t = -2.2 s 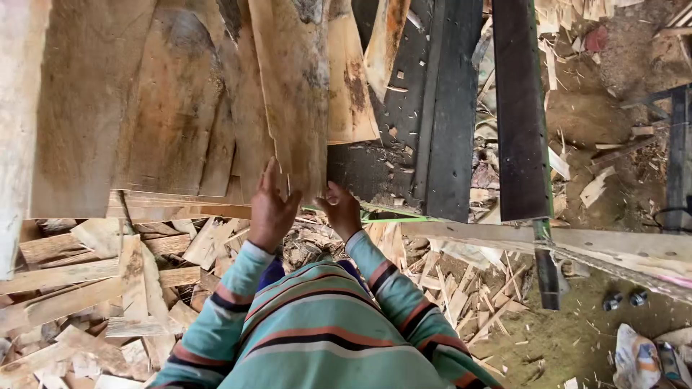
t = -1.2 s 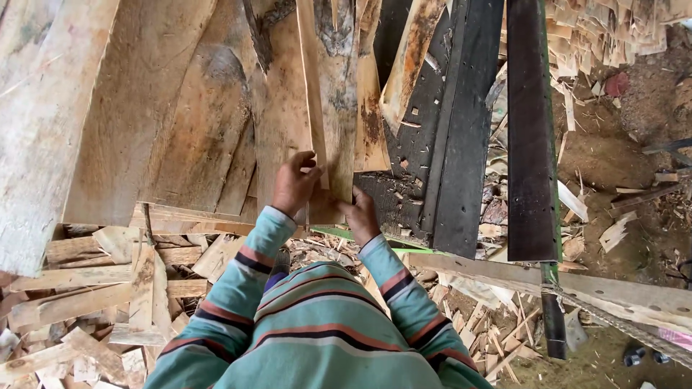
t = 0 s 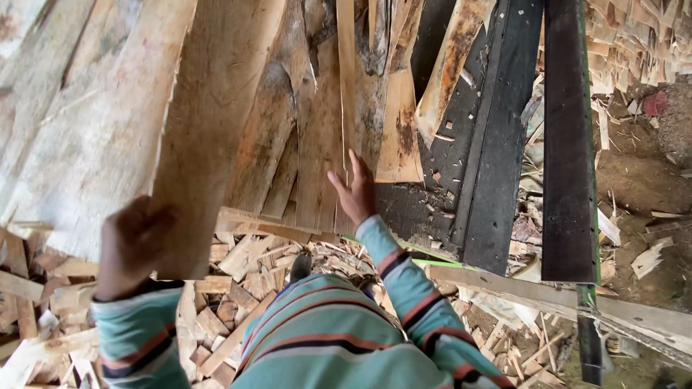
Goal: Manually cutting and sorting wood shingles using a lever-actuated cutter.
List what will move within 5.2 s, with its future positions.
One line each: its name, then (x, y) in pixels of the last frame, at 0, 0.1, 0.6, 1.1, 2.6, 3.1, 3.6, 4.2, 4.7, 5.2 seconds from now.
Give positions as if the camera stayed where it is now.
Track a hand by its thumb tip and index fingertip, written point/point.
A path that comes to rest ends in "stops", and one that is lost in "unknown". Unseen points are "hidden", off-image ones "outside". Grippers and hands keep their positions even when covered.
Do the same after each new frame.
wide tan veneer sheet: (216, 119) (240, 129) (356, 161) (456, 203) (431, 187) (449, 172) (460, 163) (469, 160) (410, 131) (478, 191)
green cutter lever with blade and black grip: (571, 168) (571, 168) (571, 168) (571, 168) (571, 168) (618, 227) (593, 220) (548, 213) (632, 221) (609, 213)
left hand: (174, 217)/(172, 220) (199, 249)/(203, 239) (343, 283)/(336, 260) (396, 315)/(396, 291) (302, 331)/(295, 270) unknown
right hand: (331, 172)/(353, 149) (324, 169)/(334, 148) (354, 212)/(355, 202) (426, 271)/(423, 258) (526, 275)/(519, 270) (629, 329)/(627, 297) (600, 305)/(608, 282) (534, 289)/(548, 281) (631, 321)/(634, 306) (606, 314)/(607, 305)

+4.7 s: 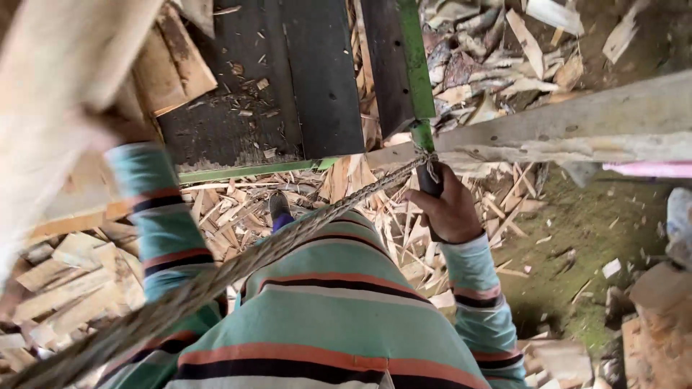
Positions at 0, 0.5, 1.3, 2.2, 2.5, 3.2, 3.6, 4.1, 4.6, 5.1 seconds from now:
wide tan veneer sheet: (65, 86) (236, 110) (287, 100) (299, 85) (301, 78) (315, 73) (323, 64) (321, 63) (324, 65) (316, 67)
green cutter lever with blade and black grip: (402, 63) (367, 67) (373, 81) (381, 72) (385, 66) (388, 49) (396, 45) (377, 52) (389, 56) (400, 50)
left hand: (115, 97)/(133, 94) (233, 165)/(196, 153) (277, 162)/(271, 160) (311, 143)/(309, 140) (312, 127)/(307, 123) (319, 108)/(310, 104) (321, 87)/(309, 87) (319, 90)/(311, 86) (322, 81)/(313, 85) (326, 105)/(317, 104)
right hand: (409, 193)/(424, 170) (389, 196)/(398, 182) (389, 199)/(399, 187) (392, 198)/(402, 184) (400, 195)/(405, 172) (401, 188)/(407, 166) (401, 186)/(407, 168) (381, 188)/(389, 172) (399, 185)/(409, 159) (412, 188)/(428, 151)

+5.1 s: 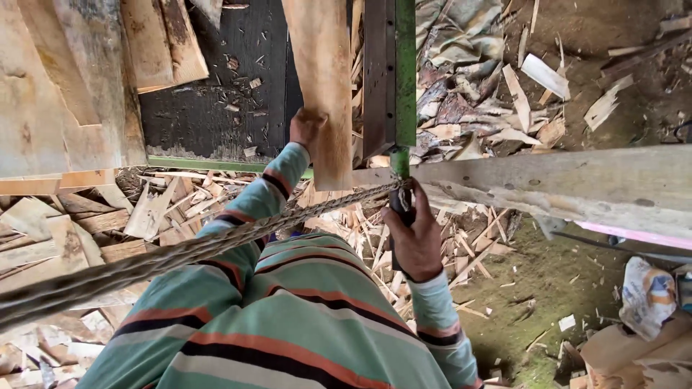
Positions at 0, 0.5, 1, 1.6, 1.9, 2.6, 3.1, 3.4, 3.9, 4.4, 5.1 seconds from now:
wide tan veneer sheet: (323, 76) (322, 72) (327, 71) (331, 74) (333, 69) (331, 69) (280, 73) (274, 55) (251, 73) (273, 85) (287, 89)
green cutter lever with blade and black grip: (391, 78) (387, 76) (388, 67) (394, 74) (377, 82) (368, 91) (376, 80) (367, 73) (369, 72) (370, 84) (373, 91)
left hand: (326, 114)/(318, 111) (321, 93)/(313, 96) (326, 94)/(322, 92) (327, 81)/(317, 82) (335, 82)/(318, 67) (328, 78)/(320, 73) (271, 107)/(256, 97) (290, 159)/(255, 113) (222, 109)/(262, 121) (268, 162)/(271, 147) (280, 162)/(281, 150)
right hand: (386, 210)/(408, 179) (380, 207)/(403, 174) (381, 202)/(400, 169) (388, 204)/(407, 170) (358, 204)/(382, 182) (353, 204)/(379, 184) (365, 210)/(395, 180) (362, 212)/(390, 184) (363, 215)/(388, 187) (364, 212)/(384, 188) (365, 212)/(383, 189)

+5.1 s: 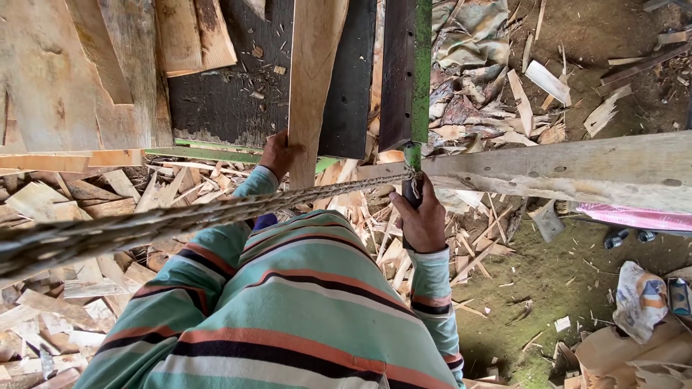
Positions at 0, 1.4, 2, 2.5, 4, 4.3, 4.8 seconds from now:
wide tan veneer sheet: (314, 76) (358, 63) (354, 67) (355, 73) (353, 74) (339, 87) (329, 96)
left hand: (302, 148)/(303, 136) (338, 164)/(333, 135) (339, 159)/(336, 127) (339, 160)/(336, 129) (331, 152)/(334, 127) (319, 163)/(319, 140) (315, 150)/(315, 145)
right hand: (394, 193)/(411, 173) (404, 205)/(413, 184) (398, 207)/(412, 180) (396, 207)/(412, 180) (401, 208)/(416, 193) (389, 209)/(406, 192) (395, 200)/(407, 189)

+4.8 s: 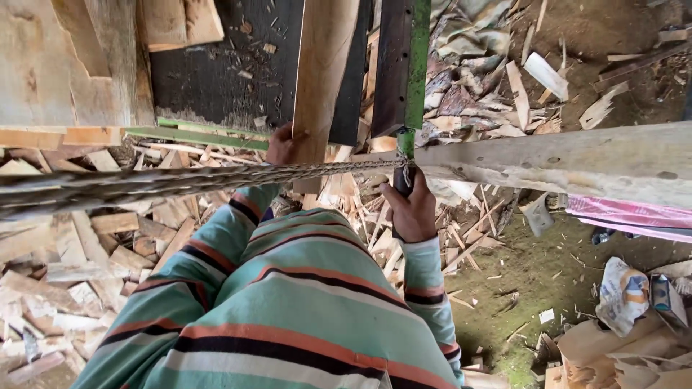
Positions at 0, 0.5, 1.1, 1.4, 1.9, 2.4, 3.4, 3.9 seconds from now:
wide tan veneer sheet: (322, 76) (322, 38) (349, 0) hidden hidden hidden hidden hidden
narrow pale veneer strip: (83, 38) (83, 38) (83, 38) (83, 38) (83, 38) (83, 38) outside (225, 67)
green cutter lever with blade and black grip: (404, 67) (393, 35) stops
left hand: (306, 132)/(306, 127) (304, 142)/(305, 140) (289, 135)/(289, 117) (292, 73)/(265, 21) (230, 132)/(215, 114) (69, 157)/(40, 152) (35, 155)/(49, 140) (285, 161)/(287, 151)
right hand: (385, 184)/(398, 173) (311, 207)/(307, 194) (312, 173)/(314, 162) (305, 83)/(314, 55) (259, 158)/(252, 142) (217, 193)/(215, 184) (118, 76)/(118, 66) (287, 207)/(283, 206)

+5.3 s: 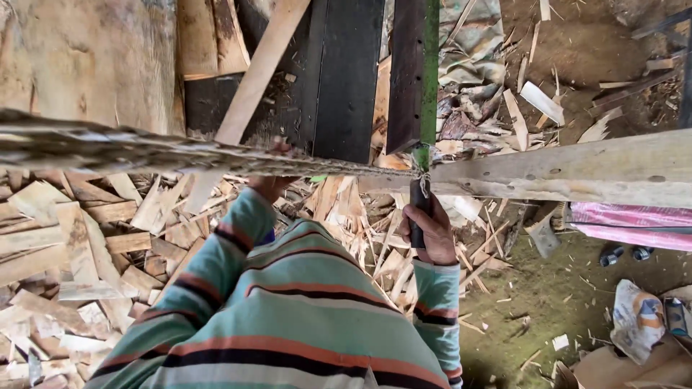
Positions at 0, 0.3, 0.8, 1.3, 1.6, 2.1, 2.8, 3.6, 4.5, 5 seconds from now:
narrow pale veneer strip: (257, 76) (260, 73) (166, 56) (205, 41) (222, 24) (239, 23) (301, 69) (314, 90) (349, 78) (392, 55)
green cutter lever with blade and black grip: (415, 78) (418, 80) (419, 82) (413, 92) (428, 99) (398, 110) (417, 93) (424, 96) (423, 81) (423, 85)
left hand: (262, 150)/(258, 143) (231, 118)/(253, 122) (108, 112)/(107, 98) (142, 98)/(151, 89) (186, 113)/(198, 107) (223, 87)/(237, 89) (280, 132)/(285, 131) (285, 188)/(292, 179) (321, 184)/(324, 169) (320, 180)/(336, 171)
right hand: (409, 210)/(411, 198) (412, 208)/(414, 196) (408, 208)/(412, 190) (398, 198)/(408, 177) (418, 197)/(431, 186) (383, 212)/(400, 197) (402, 208)/(412, 207) (445, 206)/(415, 195) (458, 221)/(426, 202) (339, 234)/(341, 230)

